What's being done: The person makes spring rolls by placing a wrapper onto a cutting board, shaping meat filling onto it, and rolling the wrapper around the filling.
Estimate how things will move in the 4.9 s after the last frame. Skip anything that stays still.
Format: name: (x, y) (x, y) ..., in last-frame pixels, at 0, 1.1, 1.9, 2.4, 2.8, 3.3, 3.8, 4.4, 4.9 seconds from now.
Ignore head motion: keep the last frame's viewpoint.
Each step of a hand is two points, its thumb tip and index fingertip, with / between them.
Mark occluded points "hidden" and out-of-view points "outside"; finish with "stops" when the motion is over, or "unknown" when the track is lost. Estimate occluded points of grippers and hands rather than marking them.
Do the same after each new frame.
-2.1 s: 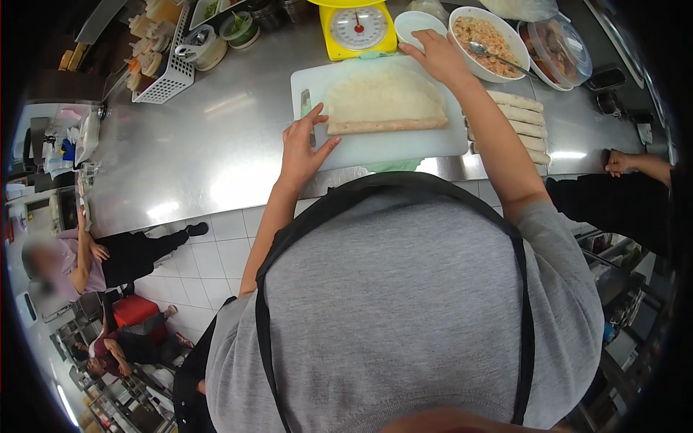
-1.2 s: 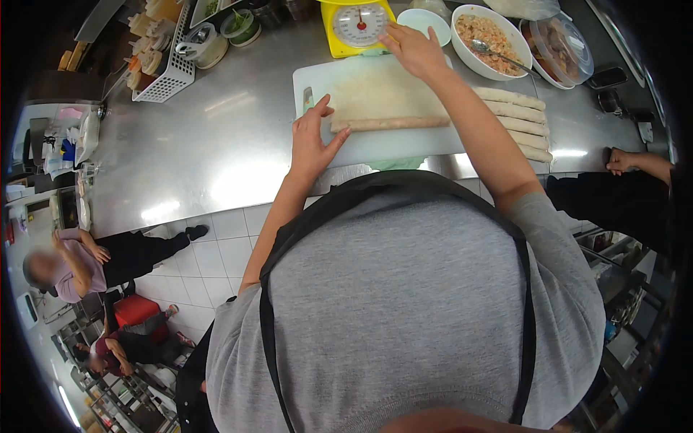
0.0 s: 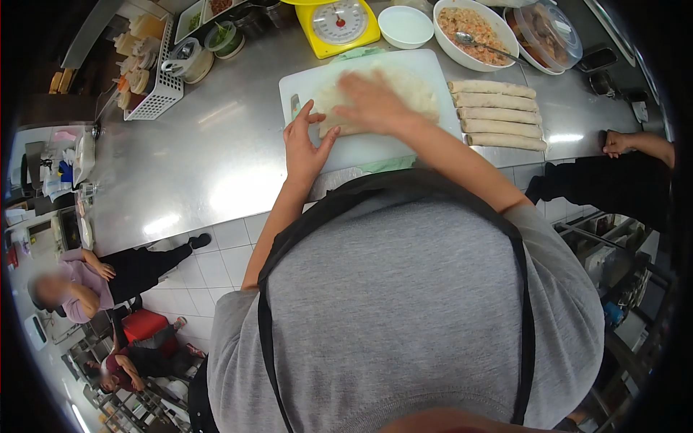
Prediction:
right hand: (336, 110)/(344, 83) (420, 93)/(417, 80) (416, 45)/(418, 46) (433, 108)/(423, 91) (376, 86)/(378, 62) (316, 120)/(314, 110) (374, 140)/(371, 119) (422, 119)/(423, 110) (395, 124)/(385, 104)

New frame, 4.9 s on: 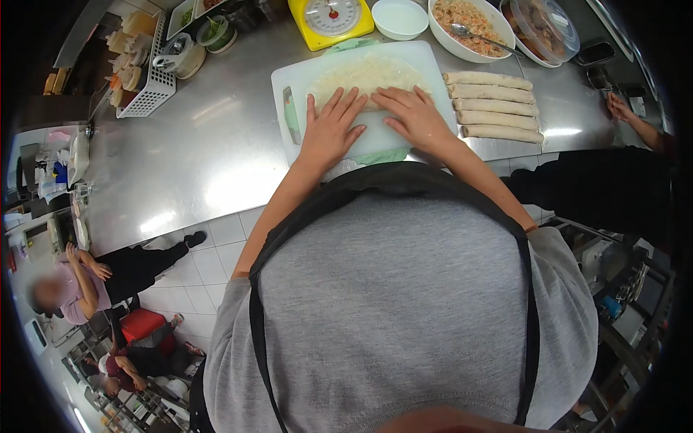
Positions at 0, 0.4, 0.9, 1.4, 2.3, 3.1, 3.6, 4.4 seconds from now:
spring roll wrapper with meat filling: (370, 103) (368, 104) (370, 97) (371, 92) (365, 80) (359, 74) (364, 68) (359, 60)
left hand: (361, 126)/(365, 96) (358, 128)/(363, 99) (322, 105)/(320, 96) (358, 107)/(369, 85) (319, 81)/(322, 72) (320, 83)/(324, 70) (347, 76)/(350, 63) (319, 60)/(325, 47)
right hand: (389, 115)/(379, 95) (387, 123)/(374, 96) (417, 95)/(418, 88) (392, 99)/(381, 85) (404, 73)/(396, 65) (397, 73)/(388, 62) (383, 74)/(375, 62) (397, 57)/(390, 46)

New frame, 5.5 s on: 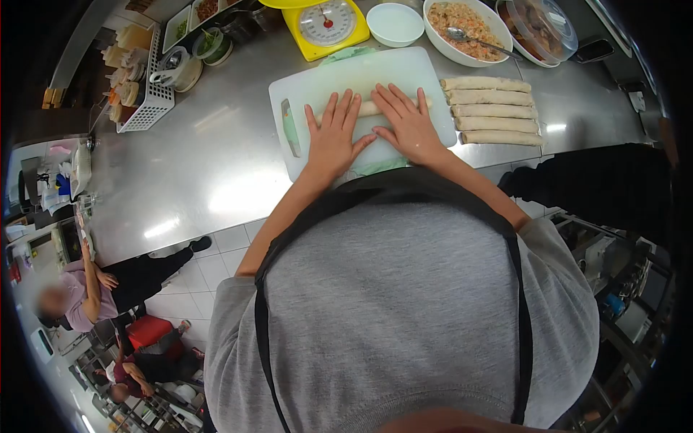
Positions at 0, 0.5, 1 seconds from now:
left hand: (375, 134)/(357, 93) (348, 119)/(349, 99) (361, 115)/(349, 78)
right hand: (375, 126)/(374, 91) (396, 113)/(385, 91) (374, 109)/(371, 77)

